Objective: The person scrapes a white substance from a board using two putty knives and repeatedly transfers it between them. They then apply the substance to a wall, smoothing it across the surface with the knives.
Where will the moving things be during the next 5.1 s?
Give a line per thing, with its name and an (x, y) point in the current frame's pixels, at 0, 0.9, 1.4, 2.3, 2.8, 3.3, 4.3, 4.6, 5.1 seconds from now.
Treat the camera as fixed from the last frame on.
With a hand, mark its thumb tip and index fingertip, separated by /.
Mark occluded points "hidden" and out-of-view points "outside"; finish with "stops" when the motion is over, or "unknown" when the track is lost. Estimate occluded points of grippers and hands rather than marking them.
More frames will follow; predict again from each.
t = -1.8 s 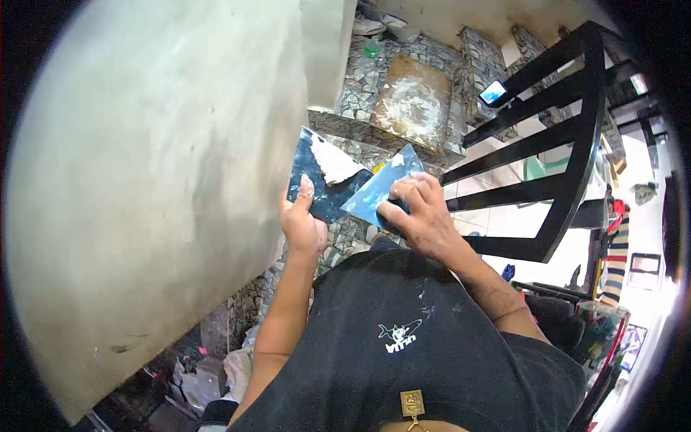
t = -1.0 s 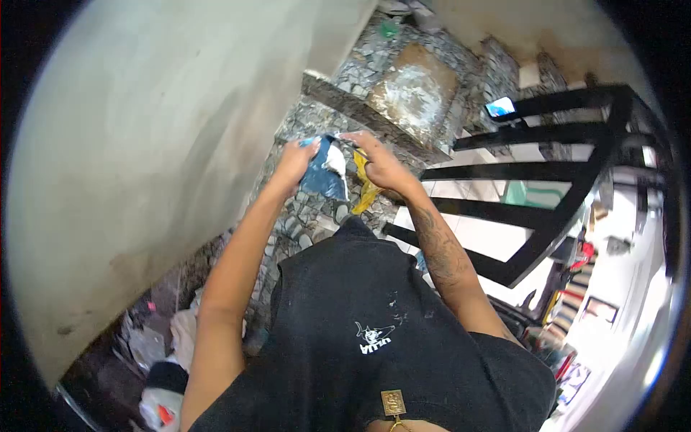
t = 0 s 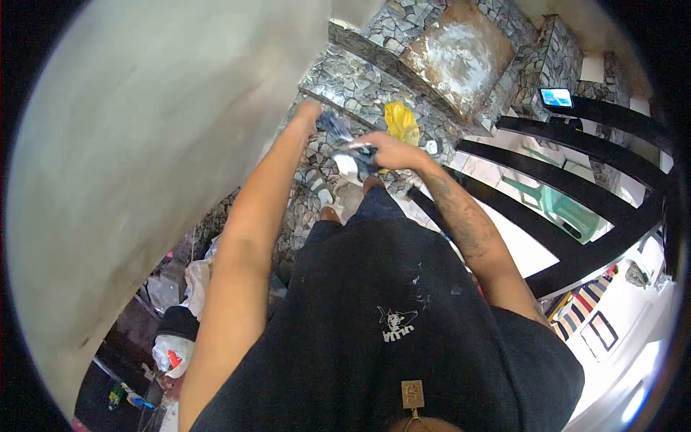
blue steel putty knife: (334, 127) (234, 234) (243, 190) (277, 192) (290, 165) (273, 190) (300, 173) (304, 167) (293, 148)
dark steel putty knife: (358, 161) (386, 190) (290, 243) (351, 190) (307, 207) (323, 231) (315, 177) (320, 186) (354, 203)
left hand: (318, 104)/(318, 109) (215, 235)/(213, 205) (228, 194)/(231, 174) (256, 171)/(267, 172) (277, 143)/(279, 152) (258, 186)/(273, 168) (289, 145)/(293, 154) (299, 147)/(301, 147) (277, 135)/(288, 131)
right hand: (370, 158)/(348, 149) (390, 197)/(391, 172) (325, 264)/(274, 246) (375, 210)/(335, 174) (327, 214)/(294, 204) (347, 256)/(316, 223) (332, 188)/(302, 172) (338, 189)/(307, 175) (377, 229)/(351, 170)

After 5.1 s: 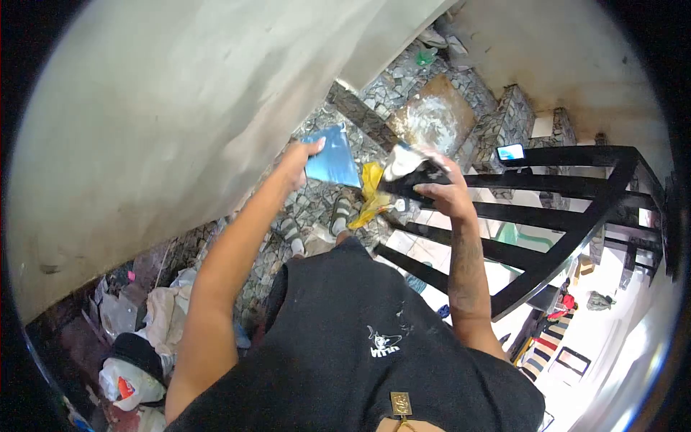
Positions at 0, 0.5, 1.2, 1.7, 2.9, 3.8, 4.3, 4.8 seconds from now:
blue steel putty knife: (331, 158) (353, 179) (332, 147) (285, 204) (265, 225) (314, 238) (297, 242) hidden
dark steel putty knife: (410, 175) (390, 181) (358, 191) (437, 224) (378, 202) (354, 195) (294, 194) (272, 183)
left hand: (324, 142)/(329, 144) (340, 168)/(350, 160) (324, 142)/(331, 147) (278, 197)/(283, 193) (257, 218)/(259, 216) (313, 236)/(310, 230) (296, 239)/(295, 232) (295, 240)/(295, 237)
right hand: (424, 194)/(412, 152) (385, 216)/(375, 191) (374, 210)/(350, 187) (448, 235)/(446, 208) (388, 205)/(380, 188) (361, 200)/(356, 195) (298, 194)/(295, 195) (272, 186)/(271, 180)

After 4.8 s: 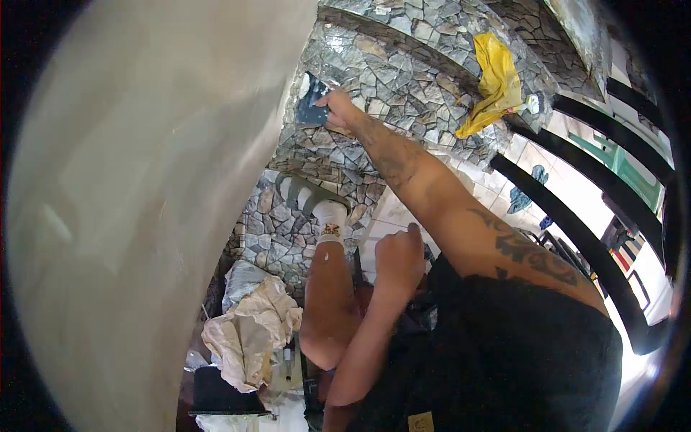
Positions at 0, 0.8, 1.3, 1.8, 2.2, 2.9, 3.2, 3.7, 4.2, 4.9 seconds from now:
dark steel putty knife: (313, 100) (285, 99) (271, 104) (254, 114) (234, 129) (325, 106) (292, 100) (275, 100) (251, 111) (171, 236)
left hand: (413, 247)/(411, 239) (420, 244)/(407, 245) (404, 249)/(402, 245) (408, 254)/(407, 253) (421, 237)/(413, 215) (419, 248)/(416, 245) (421, 252)/(420, 250) (415, 251)/(412, 249) (417, 248)/(414, 236) (422, 241)/(414, 236)
right hand: (315, 105)/(308, 96) (284, 104)/(282, 93) (272, 113)/(276, 86) (253, 126)/(267, 93) (231, 155)/(243, 111) (325, 115)/(319, 97) (288, 102)/(293, 88) (275, 102)/(282, 86) (250, 129)/(266, 95) (194, 284)/(179, 195)

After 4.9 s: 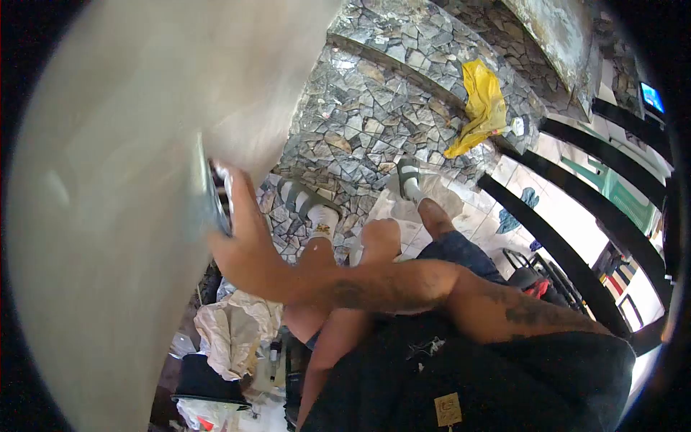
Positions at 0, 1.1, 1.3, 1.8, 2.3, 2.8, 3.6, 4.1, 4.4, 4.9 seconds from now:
blue steel putty knife: hidden (380, 141) (385, 155) (384, 217) (346, 151) (361, 147) hidden hidden hidden (388, 239)
dark steel putty knife: (209, 189) (456, 163) (450, 169) (367, 117) (415, 112) (424, 172) (307, 106) (291, 105) (286, 109) (279, 113)
left hand: (395, 238)/(389, 234) (374, 146)/(358, 126) (373, 155)/(360, 137) (375, 214)/(360, 194) (331, 152)/(323, 140) (348, 150)/(340, 139) (386, 224)/(386, 223) (379, 226)/(376, 226) (381, 229)/(378, 229) (378, 232)/(376, 234)
right hand: (216, 224)/(220, 164) (459, 181)/(453, 149) (442, 182)/(432, 156) (367, 124)/(367, 108) (425, 147)/(417, 91) (425, 186)/(403, 163) (304, 113)/(302, 101) (290, 106)/(296, 92) (290, 111)/(294, 93) (281, 117)/(285, 96)

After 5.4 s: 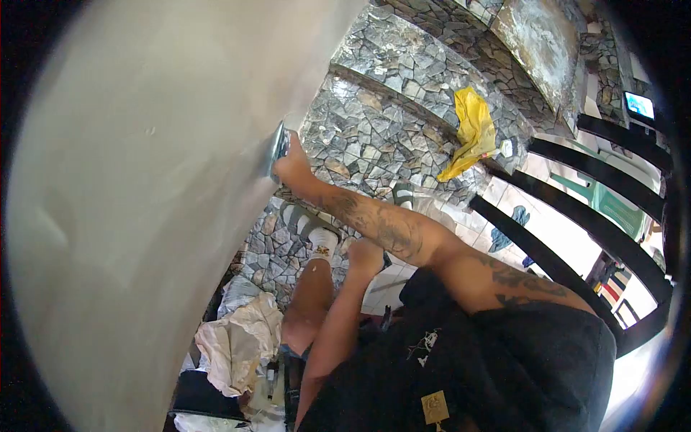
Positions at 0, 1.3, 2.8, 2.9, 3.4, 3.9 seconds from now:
blue steel putty knife: (385, 260) hidden (424, 255) (424, 256) hidden hidden
dark steel putty knife: (276, 151) (387, 369) (451, 162) (414, 151) (317, 110) (303, 117)
left hand: (380, 250)/(376, 241) (387, 237)/(377, 225) (426, 255)/(418, 241) (420, 259)/(415, 245) (411, 238)/(412, 233) (398, 251)/(398, 251)
right hand: (277, 160)/(282, 132) (408, 395)/(377, 345) (448, 169)/(445, 158) (411, 157)/(409, 152) (312, 119)/(318, 107) (304, 120)/(312, 107)

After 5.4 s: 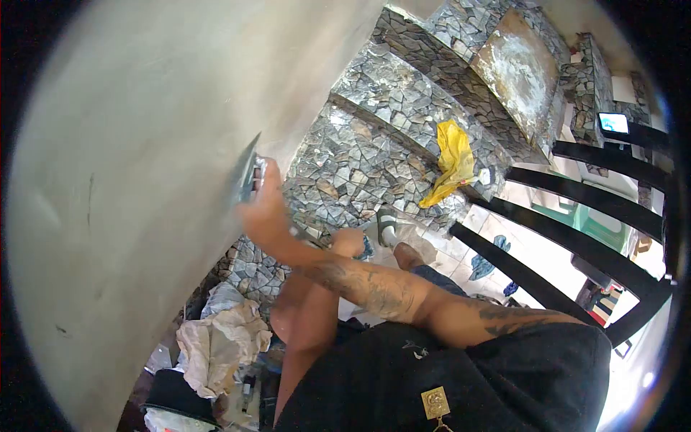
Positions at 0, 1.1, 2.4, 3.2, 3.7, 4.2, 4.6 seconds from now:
blue steel putty knife: (365, 248) (552, 252) (465, 214) (364, 234) hidden hidden hidden
dark steel putty knife: (247, 171) (602, 234) (498, 220) (469, 207) (340, 151) (311, 136) (310, 133)
left hand: (357, 246)/(356, 242) (553, 256)/(547, 233) (461, 193)/(458, 197) (370, 233)/(360, 235) (381, 251)/(379, 253) (373, 245)/(372, 245) (370, 247)/(365, 248)
right hand: (243, 195)/(256, 162) (593, 264)/(614, 210) (511, 222)/(494, 215) (480, 222)/(465, 189) (341, 153)/(337, 150) (312, 141)/(312, 139) (310, 140)/(309, 138)

